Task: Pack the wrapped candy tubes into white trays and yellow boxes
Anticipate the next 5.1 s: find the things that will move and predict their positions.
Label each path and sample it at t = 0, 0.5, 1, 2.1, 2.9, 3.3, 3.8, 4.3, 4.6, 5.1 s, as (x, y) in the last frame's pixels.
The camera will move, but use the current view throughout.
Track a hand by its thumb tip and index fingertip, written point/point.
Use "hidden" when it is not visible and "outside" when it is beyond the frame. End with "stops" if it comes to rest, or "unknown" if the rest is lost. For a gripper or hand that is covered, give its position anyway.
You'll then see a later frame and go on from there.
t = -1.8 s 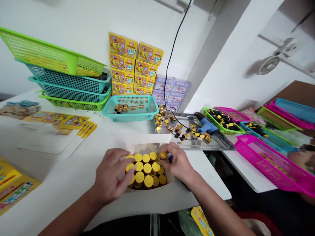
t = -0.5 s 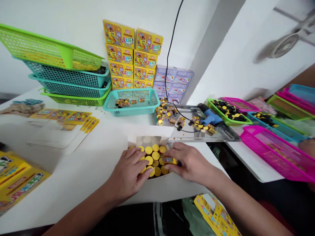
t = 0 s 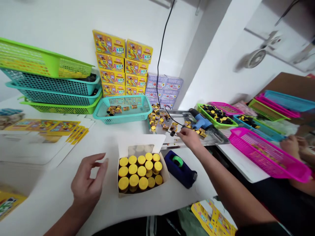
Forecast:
yellow candy display box: (141, 172) (141, 172) (140, 173) (141, 173) (141, 172) (145, 172) (141, 179) (136, 183) (136, 183) (139, 183)
yellow-capped candy tube: hidden (174, 128) (156, 177) (152, 179) hidden hidden hidden hidden hidden hidden
yellow-capped candy tube: hidden hidden hidden (180, 135) (158, 176) hidden hidden hidden hidden hidden
left hand: (106, 163)/(103, 156) (116, 159)/(116, 168) (121, 161)/(116, 172) (117, 162)/(117, 168) (119, 167)/(122, 158) (119, 170)/(121, 159) (126, 148)/(133, 157) unknown
right hand: (177, 134)/(178, 137) (174, 133)/(176, 128) (155, 184)/(151, 180) (176, 137)/(176, 133) (161, 172)/(159, 167) (158, 181)/(159, 168) (151, 192)/(165, 163) (152, 192)/(164, 165) (169, 172)/(159, 163) (154, 166)/(150, 157)

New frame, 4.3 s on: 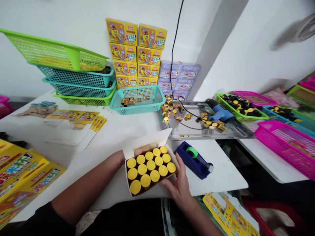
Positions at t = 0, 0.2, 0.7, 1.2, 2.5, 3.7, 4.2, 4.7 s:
yellow candy display box: (150, 168) (150, 168) (153, 168) (154, 169) (154, 161) (153, 158) (153, 159) (151, 157)
right hand: (165, 177)/(178, 155) (183, 161)/(172, 152) (168, 154)/(163, 146) (169, 157)/(167, 155) unknown

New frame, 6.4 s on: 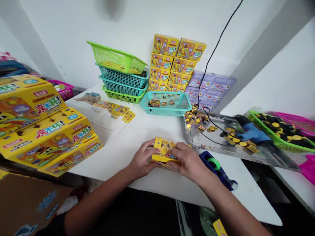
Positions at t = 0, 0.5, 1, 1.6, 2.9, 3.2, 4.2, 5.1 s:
yellow candy display box: (165, 152) (176, 152) (170, 153) (174, 153) (175, 151) (176, 150) (173, 149) (171, 151)
left hand: (159, 163)/(161, 151) (161, 163)/(160, 152) (159, 161)/(160, 155) (161, 162)/(162, 157) (176, 169)/(184, 157) (184, 171)/(187, 166) (181, 162)/(181, 162) (185, 163)/(188, 150)
right hand: (170, 161)/(167, 155) (160, 157)/(156, 155) (174, 164)/(173, 160) (189, 164)/(187, 160) (192, 160)/(190, 162) (197, 161)/(192, 159) (192, 166)/(188, 162) (241, 183)/(236, 182)

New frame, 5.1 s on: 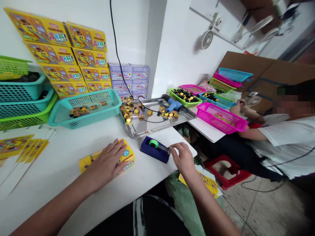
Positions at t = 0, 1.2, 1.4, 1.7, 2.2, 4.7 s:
left hand: (127, 162)/(127, 147) (125, 163)/(124, 160) (124, 163)/(123, 162) (117, 167)/(121, 164) (111, 172)/(113, 174) (59, 187)/(53, 176)
right hand: (169, 148)/(168, 148) (172, 150)/(170, 151) (172, 152)/(170, 153) (170, 154)/(171, 155) (127, 174)/(127, 174) (125, 175)/(126, 176)

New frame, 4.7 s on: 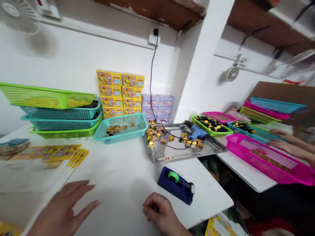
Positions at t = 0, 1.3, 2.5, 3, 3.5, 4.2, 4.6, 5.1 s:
teal plastic basket with candy tubes: (122, 128) hidden (116, 161) (112, 156) (112, 156) (113, 156) stops
blue heat gun: (197, 132) hidden (155, 138) (139, 139) (122, 141) (119, 139) (128, 146) (143, 144)

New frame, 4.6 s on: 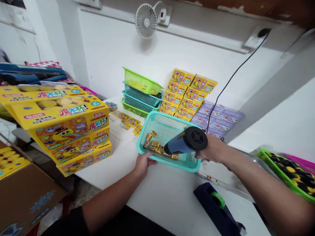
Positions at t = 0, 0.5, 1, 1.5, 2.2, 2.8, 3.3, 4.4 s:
blue heat gun: (186, 142) (197, 147) (182, 131) (177, 129) (176, 130) (180, 130) (197, 133) (210, 148)
left hand: (153, 153)/(152, 150) (153, 153)/(152, 150) (153, 154)/(151, 151) (153, 154)/(151, 151) (153, 154)/(152, 151) (153, 149)/(147, 149) (162, 128)/(160, 126) (166, 144)/(162, 142)
right hand: (199, 155)/(202, 154) (216, 158)/(210, 157) (187, 145)/(186, 137) (180, 142)/(181, 135) (179, 144)/(180, 137) (184, 143)/(185, 136) (199, 146)/(200, 140) (213, 163)/(214, 160)

